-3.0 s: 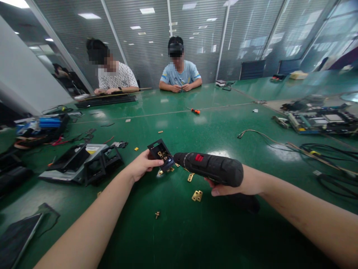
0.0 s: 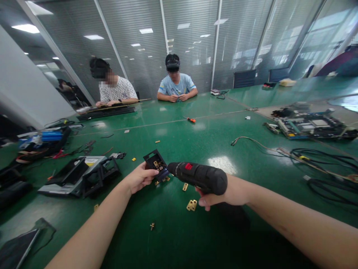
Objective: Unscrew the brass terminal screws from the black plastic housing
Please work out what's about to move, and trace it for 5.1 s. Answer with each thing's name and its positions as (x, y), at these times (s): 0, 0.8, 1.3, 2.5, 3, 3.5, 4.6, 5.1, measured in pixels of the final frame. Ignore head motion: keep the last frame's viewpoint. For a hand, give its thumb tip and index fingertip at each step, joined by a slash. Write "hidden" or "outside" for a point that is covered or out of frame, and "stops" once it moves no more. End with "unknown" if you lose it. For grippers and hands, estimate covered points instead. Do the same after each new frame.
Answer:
black and red cordless drill: (200, 176) (203, 177) (197, 186) (193, 190) (197, 186) (196, 186) stops
right hand: (198, 209)/(181, 175) (197, 217)/(193, 202) (188, 225)/(187, 213) (189, 230)/(191, 222) (194, 222)/(184, 205) (197, 225)/(190, 205) (192, 224)/(180, 192) (193, 227)/(183, 197)

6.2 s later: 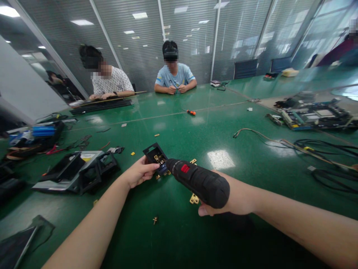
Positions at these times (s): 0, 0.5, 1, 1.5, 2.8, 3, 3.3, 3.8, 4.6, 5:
black and red cordless drill: (199, 182) (200, 183) (199, 183) (200, 182) (200, 182) (199, 181) (200, 182) (200, 180) (201, 175) (202, 174)
right hand: (198, 222)/(197, 203) (198, 223)/(183, 189) (198, 221)/(184, 187) (198, 222)/(186, 195) (198, 223)/(187, 197) (198, 222)/(184, 191) (198, 223)/(188, 200) (198, 223)/(185, 193) (201, 215)/(194, 193) (200, 215)/(185, 186)

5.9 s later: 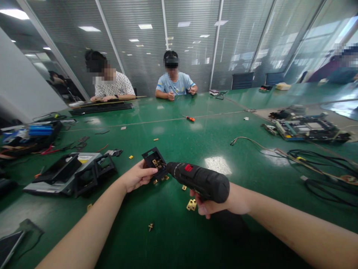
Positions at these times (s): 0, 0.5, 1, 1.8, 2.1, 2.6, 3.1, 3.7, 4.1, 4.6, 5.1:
black and red cordless drill: (200, 180) (198, 184) (197, 186) stops
right hand: (198, 220)/(179, 181) (197, 225)/(184, 199) (197, 230)/(179, 194) (197, 230)/(180, 198) (198, 233)/(180, 193) (198, 237)/(179, 190) (196, 235)/(179, 188) (198, 238)/(179, 190) (198, 238)/(180, 192) (199, 237)/(184, 199) (198, 237)/(180, 192)

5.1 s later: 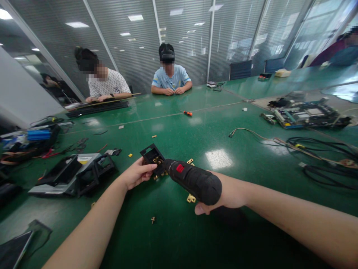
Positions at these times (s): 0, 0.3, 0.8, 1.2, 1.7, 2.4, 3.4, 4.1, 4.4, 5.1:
right hand: (196, 227)/(179, 186) (195, 225)/(180, 190) (195, 227)/(179, 190) (195, 228)/(181, 196) (196, 227)/(190, 202) (197, 226)/(200, 204) (196, 224)/(201, 203) (196, 223)/(200, 204) (196, 225)/(201, 204) (197, 220)/(186, 195)

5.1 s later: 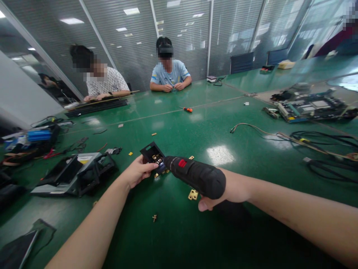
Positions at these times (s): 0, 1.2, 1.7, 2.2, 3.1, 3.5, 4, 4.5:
right hand: (199, 219)/(187, 194) (201, 219)/(183, 189) (198, 212)/(182, 187) unknown

